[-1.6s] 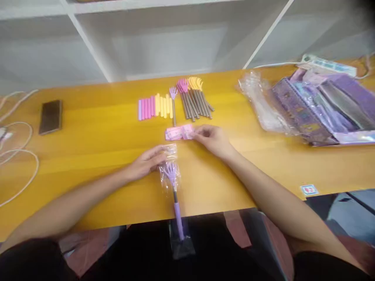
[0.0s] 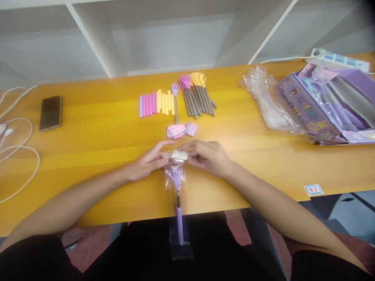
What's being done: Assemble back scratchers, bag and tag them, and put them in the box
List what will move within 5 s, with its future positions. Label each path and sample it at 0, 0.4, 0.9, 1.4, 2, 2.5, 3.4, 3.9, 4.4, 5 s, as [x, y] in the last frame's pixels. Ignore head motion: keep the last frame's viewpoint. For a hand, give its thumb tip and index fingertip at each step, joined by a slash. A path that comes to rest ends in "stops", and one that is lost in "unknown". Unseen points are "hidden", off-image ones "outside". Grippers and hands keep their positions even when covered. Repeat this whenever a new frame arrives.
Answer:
pink paper tag: [179, 155] [185, 142] [188, 137] [187, 137] [184, 137] [183, 140] [176, 150] stops
left hand: [168, 160]/[177, 143] [172, 168]/[175, 139] [172, 168]/[177, 150] [167, 164]/[179, 143] [157, 150]/[175, 139] [150, 144]/[174, 140] [152, 146]/[177, 141] stops
right hand: [187, 155]/[192, 159] [185, 145]/[195, 147] [189, 140]/[199, 142] [189, 139]/[194, 141] [188, 142]/[194, 135] [189, 143]/[191, 140] [187, 147]/[177, 147] [186, 151]/[177, 150] [189, 146]/[179, 142] [190, 143]/[182, 145]

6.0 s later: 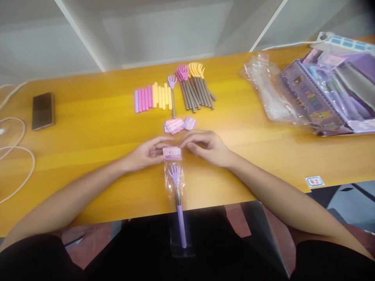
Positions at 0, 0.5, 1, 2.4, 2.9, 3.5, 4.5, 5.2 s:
pink paper tag: [172, 154] [172, 155] [172, 156] [169, 155] [171, 155] [167, 155] [163, 158] [166, 156]
left hand: [167, 160]/[174, 141] [168, 160]/[175, 144] [168, 162]/[173, 151] [172, 160]/[168, 151] [171, 162]/[169, 152] [170, 161]/[169, 150] [167, 167]/[170, 155] [168, 165]/[173, 153]
right hand: [187, 144]/[181, 149] [187, 149]/[181, 155] [188, 157]/[181, 163] [175, 159]/[181, 159] [178, 160]/[182, 161] [176, 162]/[183, 165] stops

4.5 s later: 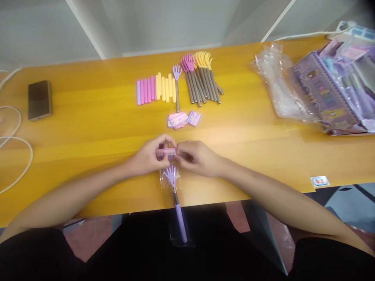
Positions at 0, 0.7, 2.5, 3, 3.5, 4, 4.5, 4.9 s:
left hand: [169, 162]/[173, 150] [171, 161]/[176, 148] [164, 149]/[168, 153] [168, 152]/[171, 156] [169, 156]/[170, 157] [169, 156]/[170, 158] [168, 156]/[168, 158] [141, 121]/[146, 121]

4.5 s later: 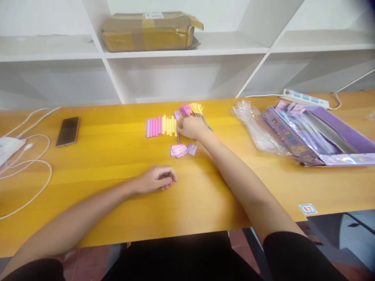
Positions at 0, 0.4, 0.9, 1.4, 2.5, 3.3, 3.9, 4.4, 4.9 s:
telescopic metal rod with purple claw: [178, 127] [181, 127] [184, 125] [192, 101] [210, 149] [208, 150] [207, 152] [207, 152] [202, 139]
purple handle sleeve: [148, 129] [148, 129] [148, 129] [136, 131] [166, 158] [166, 158] [166, 159] [164, 160] [162, 153]
left hand: [174, 181]/[174, 183] [153, 150]/[156, 150] [144, 139]/[143, 131] [132, 135]/[132, 134] [161, 161]/[163, 158] [162, 161]/[165, 159] [161, 161]/[162, 158] [160, 162]/[162, 159] [157, 155]/[159, 152]
right hand: [180, 126]/[183, 129] [181, 128]/[183, 126] [182, 126]/[184, 124] [189, 109]/[191, 112] [210, 141]/[202, 149] [205, 146]/[201, 151] [205, 150]/[200, 153] [202, 152]/[197, 155] [228, 130]/[218, 131]

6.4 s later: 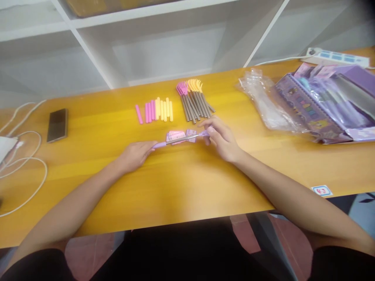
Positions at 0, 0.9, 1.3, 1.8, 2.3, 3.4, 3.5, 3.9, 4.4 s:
telescopic metal rod with purple claw: [191, 137] [187, 145] [188, 146] [187, 143] [181, 147] [182, 131] [183, 121] [199, 108] [207, 111]
purple handle sleeve: [157, 146] [163, 151] [163, 153] [160, 149] [160, 150] [148, 141] [136, 134] [115, 129] [124, 133]
left hand: [152, 150]/[157, 144] [157, 155]/[163, 149] [158, 156]/[166, 149] [157, 153]/[161, 148] [159, 153]/[158, 149] [147, 144]/[145, 145] [135, 136]/[134, 138] [115, 129]/[116, 132] [128, 135]/[127, 133]
right hand: [209, 128]/[199, 129] [195, 143]/[188, 143] [194, 144]/[187, 142] [190, 148]/[187, 132] [190, 147]/[183, 145] [206, 126]/[205, 129] [223, 110]/[221, 117] [282, 91]/[275, 102] [290, 91]/[284, 95]

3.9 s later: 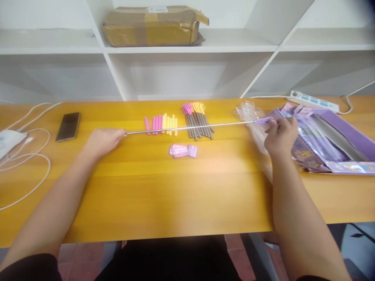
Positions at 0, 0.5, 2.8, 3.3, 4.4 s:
telescopic metal rod with purple claw: [202, 126] [209, 130] [202, 134] [179, 151] [180, 156]
purple handle sleeve: [123, 135] [131, 140] [147, 144] [160, 154] [161, 157]
left hand: [124, 136]/[124, 138] [135, 142]/[133, 140] [144, 145]/[147, 142] [159, 157]/[161, 156] [160, 159]/[162, 159]
right hand: [273, 122]/[268, 130] [280, 123]/[275, 125] [251, 123]/[243, 130] [190, 152]/[187, 151] [192, 154]/[198, 162]

